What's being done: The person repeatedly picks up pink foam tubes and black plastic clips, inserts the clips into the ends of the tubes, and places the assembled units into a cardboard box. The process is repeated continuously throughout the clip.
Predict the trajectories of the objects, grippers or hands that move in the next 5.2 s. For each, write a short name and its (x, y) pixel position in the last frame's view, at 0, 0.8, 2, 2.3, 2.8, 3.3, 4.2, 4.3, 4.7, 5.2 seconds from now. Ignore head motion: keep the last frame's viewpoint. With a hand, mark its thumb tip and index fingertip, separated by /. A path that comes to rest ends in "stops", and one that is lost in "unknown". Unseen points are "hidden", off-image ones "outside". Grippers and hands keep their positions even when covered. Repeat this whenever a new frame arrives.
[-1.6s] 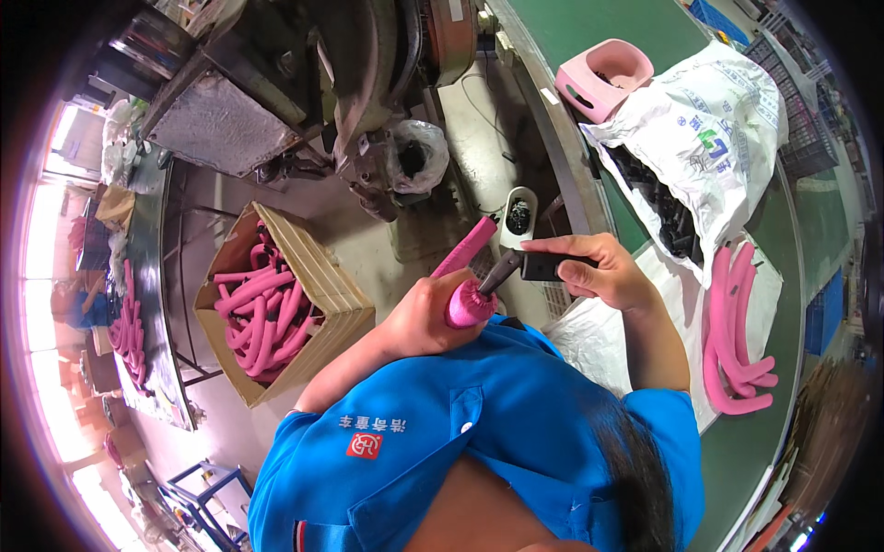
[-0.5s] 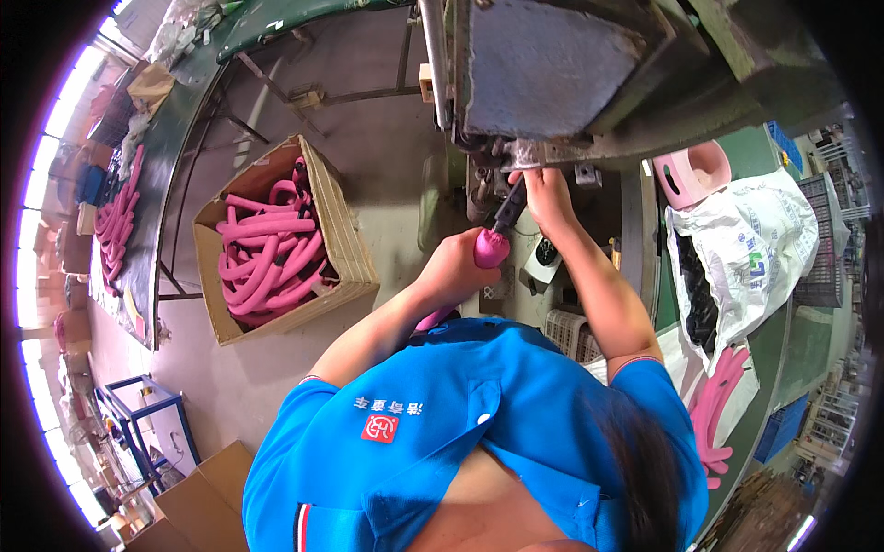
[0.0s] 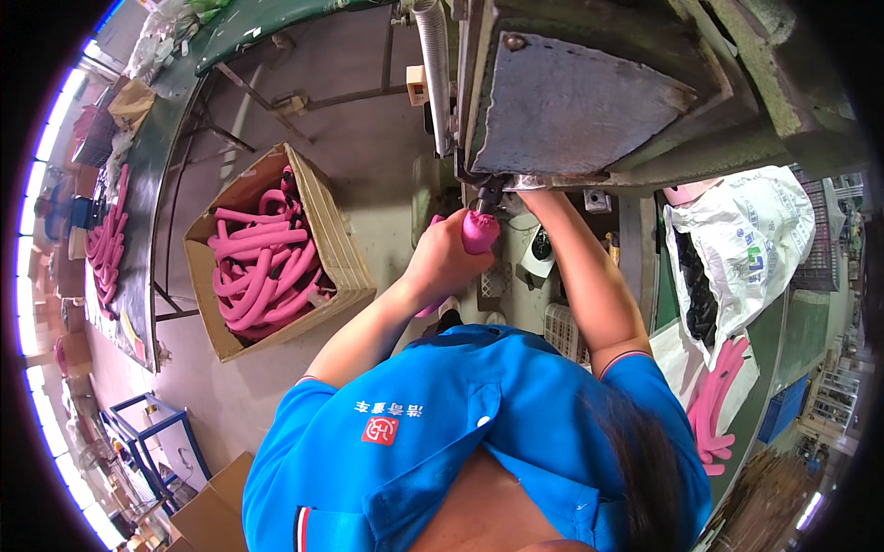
curved pink foam tube: (472, 241) (448, 266) (442, 252) (350, 280) (236, 291) hidden hidden hidden hidden hidden
curved pink foam tube: hidden hidden hidden hidden hidden (696, 409) (563, 399) (553, 379) (550, 344) (526, 373)
black plastic clip: (490, 195) (476, 194) (493, 181) (401, 198) (261, 219) hidden hidden hidden hidden hidden
black plastic clip: hidden hidden hidden hidden hidden hidden hidden hidden (649, 348) (594, 374)
left hand: (484, 251)/(475, 232) (484, 250)/(482, 240) (434, 291)/(430, 259) (350, 315)/(345, 288) (261, 271)/(229, 243) (399, 273)/(400, 249) (562, 398)/(569, 327) (563, 387)/(569, 332) (546, 363)/(552, 327) (515, 392)/(535, 354)
right hand: (490, 141)/(492, 124) (488, 154)/(491, 138) (515, 153)/(517, 149) (506, 185)/(507, 180) (560, 214)/(554, 215) (692, 405)/(706, 403) (677, 315)/(677, 313) (683, 311)/(682, 311) (651, 337)/(631, 327) (582, 374)/(581, 365)

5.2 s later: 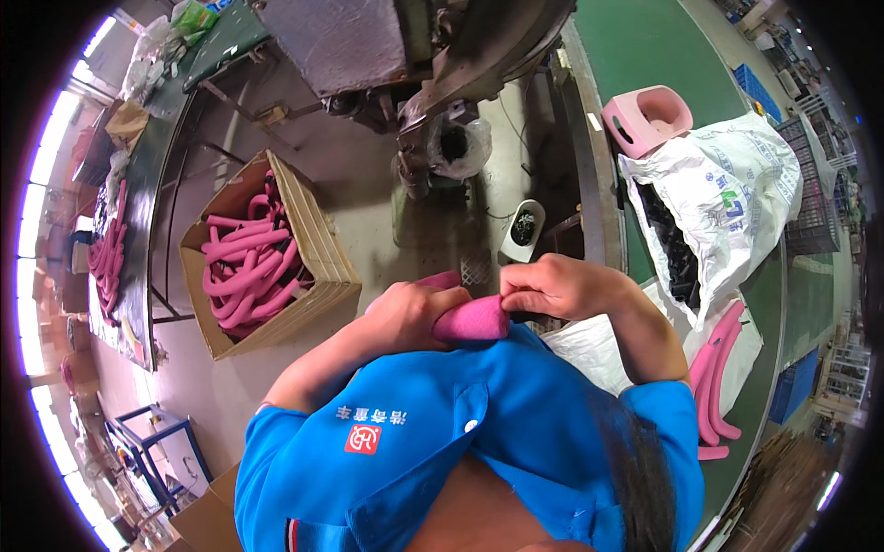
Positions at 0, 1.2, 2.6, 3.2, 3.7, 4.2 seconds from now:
curved pink foam tube: (459, 320) (392, 205) (389, 199) (363, 224) (347, 252) (394, 289)
black plastic clip: (525, 312) (408, 144) (426, 142) (418, 174) (397, 196) (465, 301)
left hand: (449, 342)/(466, 299) (408, 205)/(394, 198) (400, 209)/(392, 189) (369, 242)/(362, 216) (357, 272)/(346, 251) (428, 310)/(429, 288)
right hand: (506, 309)/(513, 306) (415, 120)/(416, 110) (464, 153)/(473, 157) (457, 131)/(458, 128) (435, 141)/(432, 148) (466, 244)/(445, 279)

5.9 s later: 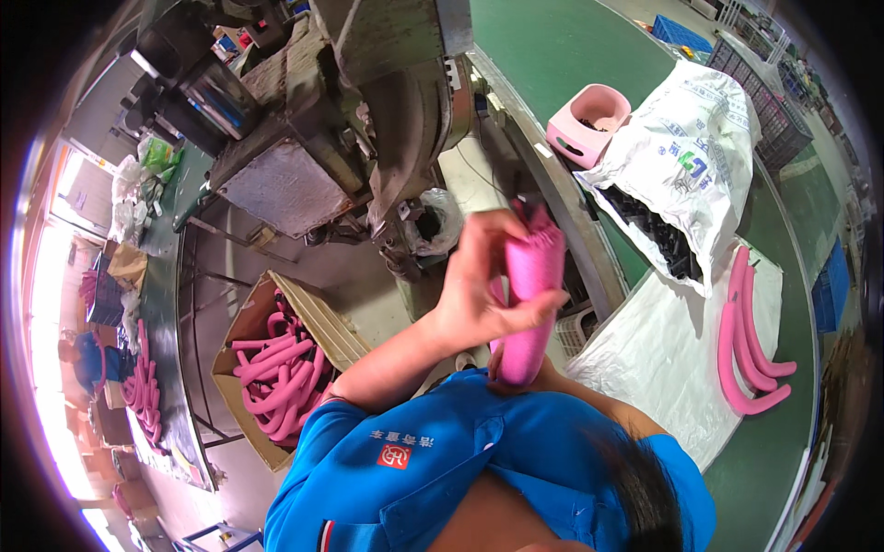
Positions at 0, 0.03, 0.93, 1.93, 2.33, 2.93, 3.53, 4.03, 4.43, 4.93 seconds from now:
curved pink foam tube: (528, 317) (530, 318) (503, 331) (481, 321) (481, 338) (450, 379) (398, 316) (378, 299) stops
black plastic clip: hidden hidden hidden (612, 206) (555, 273) (486, 318) (415, 246) (394, 233) (408, 236) (400, 238)
left hand: (555, 306)/(517, 231) (551, 307)/(515, 239) (527, 340)/(499, 248) (491, 346)/(482, 319) (486, 367)/(484, 336) (458, 402)/(451, 378) (410, 342)/(397, 321) (391, 322)/(385, 300) stops
right hand: (489, 390)/(493, 370) (488, 390)/(492, 371) (493, 312)/(516, 296) (603, 218)/(609, 205) (558, 280)/(531, 265) (459, 307)/(479, 314) (411, 215)/(415, 213) (394, 192)/(399, 182) (411, 202)/(419, 199) (456, 237)/(459, 254)

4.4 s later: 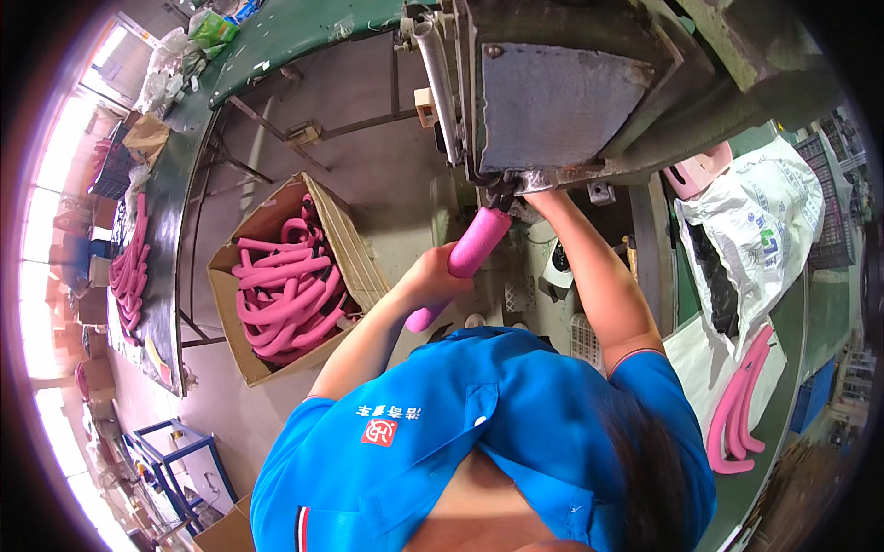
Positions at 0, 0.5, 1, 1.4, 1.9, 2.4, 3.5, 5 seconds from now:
curved pink foam tube: (467, 255) (461, 256) (458, 252) (333, 307) (265, 333) hidden hidden hidden
curved pink foam tube: (716, 435) (716, 435) (716, 435) (716, 435) (716, 435) (716, 435) (703, 392) (590, 356)
black plastic clip: (504, 195) (501, 195) (508, 191) (362, 228) hidden hidden hidden hidden
left hand: (468, 287)/(467, 259) (462, 284)/(460, 254) (458, 281)/(459, 251) (343, 326)/(333, 301) (348, 292)/(330, 261) (385, 289)/(374, 265) (629, 357)/(641, 329) (544, 369)/(548, 336)
right hand: (513, 159)/(520, 159) (560, 217)/(555, 235) (546, 193)/(544, 202) (515, 170)/(521, 163) (529, 169)/(537, 163) (502, 199)/(504, 197) (678, 361)/(684, 359) (634, 326)/(639, 293)

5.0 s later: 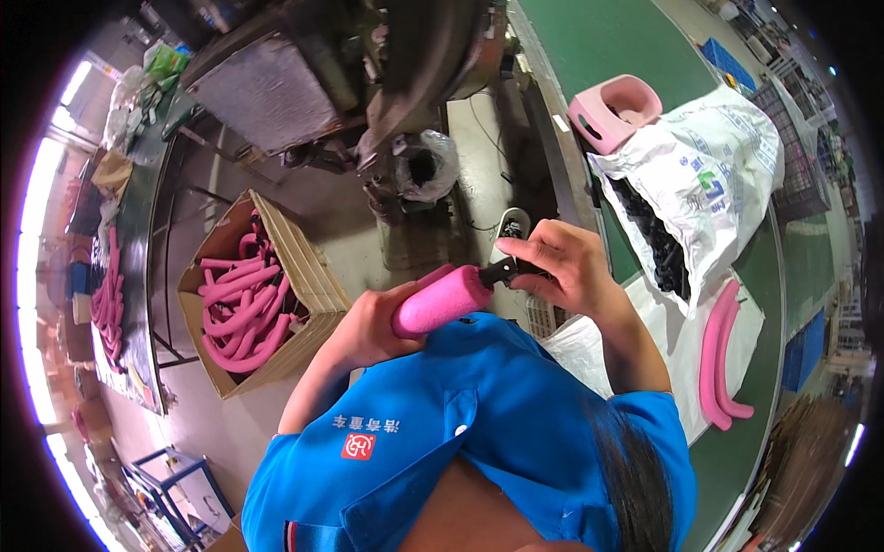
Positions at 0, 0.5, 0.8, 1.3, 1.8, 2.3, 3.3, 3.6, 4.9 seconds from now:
curved pink foam tube: (428, 309) (374, 313) (356, 301) (348, 290) (344, 296) (348, 299) (350, 295) (339, 266) (334, 234)
black plastic clip: (528, 266) (461, 268) (430, 267) (421, 242) (412, 260) (418, 264) (418, 245) (407, 218) (375, 188)
left hand: (423, 336)/(425, 301) (393, 339)/(397, 290) (379, 328)/(378, 285) (364, 319)/(365, 291) (358, 324)/(362, 291) (358, 327)/(365, 294) (369, 321)/(368, 285) (361, 296)/(359, 263) (358, 266)/(353, 257)
right hand: (515, 281)/(506, 243) (448, 288)/(438, 261) (422, 282)/(413, 254) (410, 262)/(404, 230) (407, 271)/(399, 246) (410, 287)/(402, 254) (426, 201)/(436, 227) (417, 180)/(428, 200) (388, 149)/(394, 139)

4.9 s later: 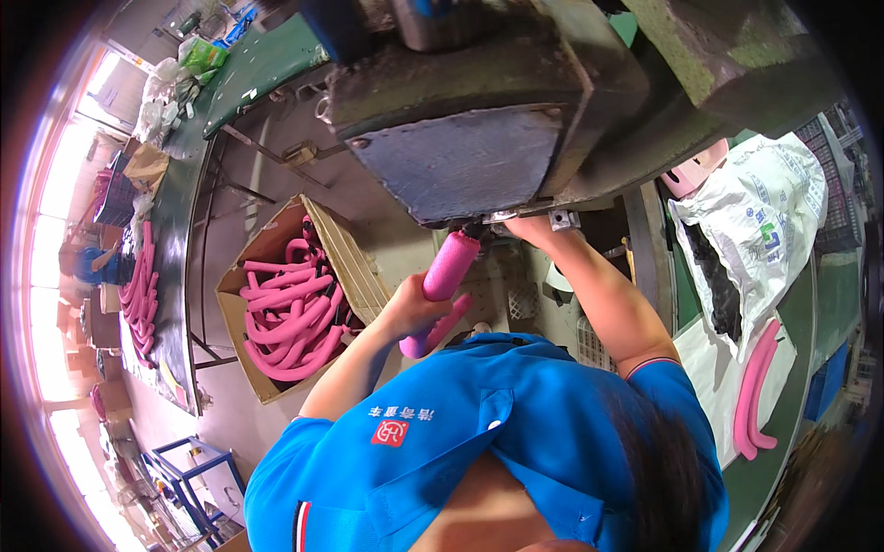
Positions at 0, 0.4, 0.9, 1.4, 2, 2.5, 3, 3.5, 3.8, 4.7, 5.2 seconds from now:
curved pink foam tube: (441, 282) (439, 282) (444, 274) (444, 270) (405, 333) (463, 363) (491, 366) (538, 349) (566, 352) (610, 367) (600, 368)
black plastic clip: (472, 226) (474, 233) (483, 220) (483, 213) (468, 287) (541, 339) (588, 383) (393, 237) (390, 240) (564, 263) (676, 284)
left hand: (449, 305)/(442, 294) (445, 305)/(438, 294) (446, 299)/(441, 285) (447, 297)/(442, 282) (409, 361)/(407, 336) (461, 386)/(466, 356) (514, 377)/(514, 361) (478, 326)/(470, 306) (436, 299)/(439, 295) (654, 370)/(671, 345) (615, 319)/(610, 287)
right hand: (490, 187)/(494, 174) (503, 178)/(506, 169) (495, 179)/(503, 165) (511, 186)/(511, 181) (484, 217)/(484, 220) (533, 290)/(513, 296) (615, 333)/(578, 353) (659, 300)/(653, 295) (624, 341)/(611, 322) (548, 387)/(557, 364) (616, 335)/(621, 307)

